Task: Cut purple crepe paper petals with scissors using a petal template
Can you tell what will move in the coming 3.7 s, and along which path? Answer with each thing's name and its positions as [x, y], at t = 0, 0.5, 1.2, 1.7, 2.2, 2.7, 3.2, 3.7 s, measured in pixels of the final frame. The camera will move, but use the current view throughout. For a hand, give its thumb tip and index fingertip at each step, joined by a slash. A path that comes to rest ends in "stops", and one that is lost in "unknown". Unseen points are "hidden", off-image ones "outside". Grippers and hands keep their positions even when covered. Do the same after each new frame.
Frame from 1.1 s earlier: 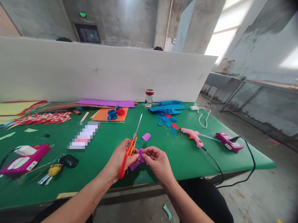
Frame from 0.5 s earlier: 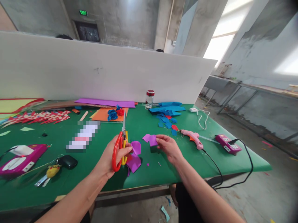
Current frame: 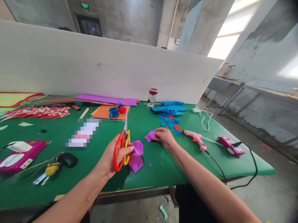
red and yellow scissors: [125, 138] [127, 139] [128, 140] [129, 140] [128, 140] [129, 141] [137, 124] [142, 121]
purple paper petal: [138, 147] [140, 149] [138, 147] [140, 147] [141, 149] [140, 150] [154, 139] [169, 136]
purple paper petal: hidden hidden hidden hidden hidden hidden [139, 137] [149, 138]
left hand: [136, 147]/[130, 141] [139, 148]/[132, 141] [141, 147]/[135, 142] [140, 148]/[135, 142] [140, 148]/[134, 143] [141, 148]/[135, 144] [142, 138]/[137, 131] [149, 132]/[141, 126]
right hand: [152, 134]/[155, 131] [150, 141]/[151, 141] [139, 152]/[140, 150] [140, 151]/[138, 149] [143, 149]/[139, 149] [140, 152]/[138, 150] [157, 140]/[156, 140] [171, 134]/[170, 134]

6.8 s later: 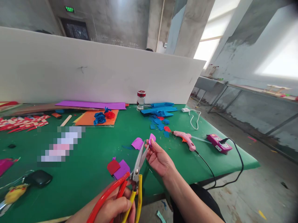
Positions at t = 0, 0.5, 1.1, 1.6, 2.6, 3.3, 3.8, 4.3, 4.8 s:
purple paper petal: [152, 139] [151, 139] [152, 139] [151, 140] [150, 140] [147, 143] stops
right hand: [151, 140]/[150, 141] [149, 140]/[150, 142] [149, 140]/[149, 141] [149, 140]/[149, 142] [147, 142]/[149, 143] [144, 149]/[143, 145] [146, 150]/[145, 144] [145, 153]/[145, 146] [145, 153]/[145, 145]

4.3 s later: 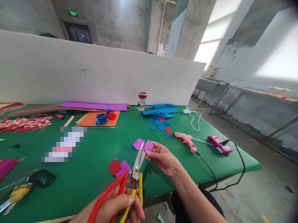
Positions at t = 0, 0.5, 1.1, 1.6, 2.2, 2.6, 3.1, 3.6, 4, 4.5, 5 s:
red and yellow scissors: [132, 178] [131, 177] [133, 176] [101, 154] [92, 153] [92, 154] [90, 152] [96, 149] [94, 156] [89, 155] [89, 155]
folded purple crepe paper square: [124, 168] [124, 168] [124, 168] [124, 168] [124, 168] [124, 168] [124, 168] [124, 168] [124, 176] [128, 171] [120, 162]
purple paper petal: [149, 146] [148, 146] [147, 147] [150, 141] [138, 145] [138, 146] [137, 147] [136, 138] stops
left hand: [136, 196]/[143, 220] [134, 198]/[143, 220] [138, 185]/[130, 220] [107, 159]/[107, 148] [103, 160]/[103, 154] [103, 160]/[102, 156] [101, 159]/[99, 155] [97, 157]/[100, 147] [96, 158]/[97, 154] [114, 155]/[117, 155] [120, 164]/[119, 152]
right hand: [147, 153]/[146, 147] [147, 154]/[146, 145] [145, 156]/[144, 147] [151, 145]/[153, 145] [145, 149]/[142, 144] [142, 139]/[136, 141] [142, 150]/[138, 149] [129, 159]/[133, 159] [130, 170]/[131, 170] [133, 167]/[138, 162] [127, 161]/[129, 160]

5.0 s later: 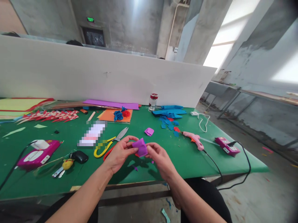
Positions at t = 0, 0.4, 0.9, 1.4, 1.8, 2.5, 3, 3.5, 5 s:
red petal template: [134, 153] [134, 153] [134, 153] [139, 148] [142, 160] [143, 161] [141, 146] [145, 149] [144, 150]
folded purple crepe paper square: [140, 147] [142, 152] [137, 148] [131, 141] [137, 151] [141, 156] [141, 147] [145, 148] [146, 147]
left hand: [140, 149]/[138, 141] [142, 149]/[140, 149] [135, 147]/[132, 147] [130, 142]/[128, 141] [138, 151]/[138, 151] [145, 155]/[144, 158] [140, 143]/[139, 144] [143, 147]/[142, 147] [143, 145]/[140, 148]
right hand: [146, 147]/[146, 147] [145, 150]/[144, 153] [149, 148]/[148, 149] [144, 149]/[143, 149] [143, 157]/[141, 151] [145, 157]/[142, 149] [152, 141]/[148, 143] [143, 149]/[143, 150] [147, 147]/[144, 147]

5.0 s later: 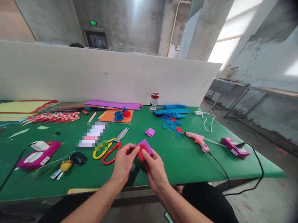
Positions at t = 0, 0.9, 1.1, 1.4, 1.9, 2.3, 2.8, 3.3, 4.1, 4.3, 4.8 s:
red and yellow scissors: [113, 142] [113, 142] [113, 142] [113, 142] [113, 142] [115, 142] [131, 153] [143, 161] [144, 162] [144, 162] [143, 165]
red petal template: [142, 152] [144, 151] [145, 151] [145, 151] [145, 151] [157, 144] [159, 144] [160, 145] stops
folded purple crepe paper square: [144, 149] [146, 149] [146, 149] [146, 149] [147, 148] [158, 142] [161, 142] stops
left hand: [141, 147]/[139, 150] [142, 147]/[140, 153] [143, 151]/[142, 154] [142, 150]/[141, 155] [141, 147]/[140, 154] [109, 153]/[109, 150] [133, 161]/[130, 166] [133, 172]/[139, 168] [135, 175]/[141, 171] [135, 176]/[140, 173] [134, 179]/[139, 176]
right hand: [146, 149]/[143, 148] [145, 150]/[145, 151] [145, 150]/[144, 150] [145, 150]/[144, 150] [146, 148]/[145, 148] [157, 141]/[158, 143] [159, 141]/[159, 142] [160, 141]/[160, 141] [160, 142]/[160, 140] stops

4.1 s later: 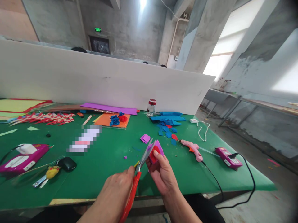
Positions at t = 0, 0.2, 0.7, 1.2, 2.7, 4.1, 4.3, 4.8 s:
red and yellow scissors: [137, 171] [138, 171] [136, 174] [136, 176] [134, 177] hidden [124, 165] [125, 163]
red petal template: [155, 154] [154, 154] [155, 155] [156, 156] [154, 164] [154, 164] [146, 174] [140, 175]
folded purple crepe paper square: [155, 151] [155, 151] [156, 151] [157, 152] [154, 158] [157, 159] [148, 169] [141, 169]
left hand: [127, 185]/[133, 181] [127, 186]/[133, 183] [126, 190]/[131, 186] [124, 193]/[130, 190] [121, 192]/[127, 193] unknown
right hand: [154, 151]/[155, 148] [154, 151]/[154, 149] [154, 152]/[155, 149] [156, 153]/[156, 149] [151, 161]/[151, 156] [153, 163]/[154, 161] [144, 173]/[146, 170] [138, 173]/[137, 172]

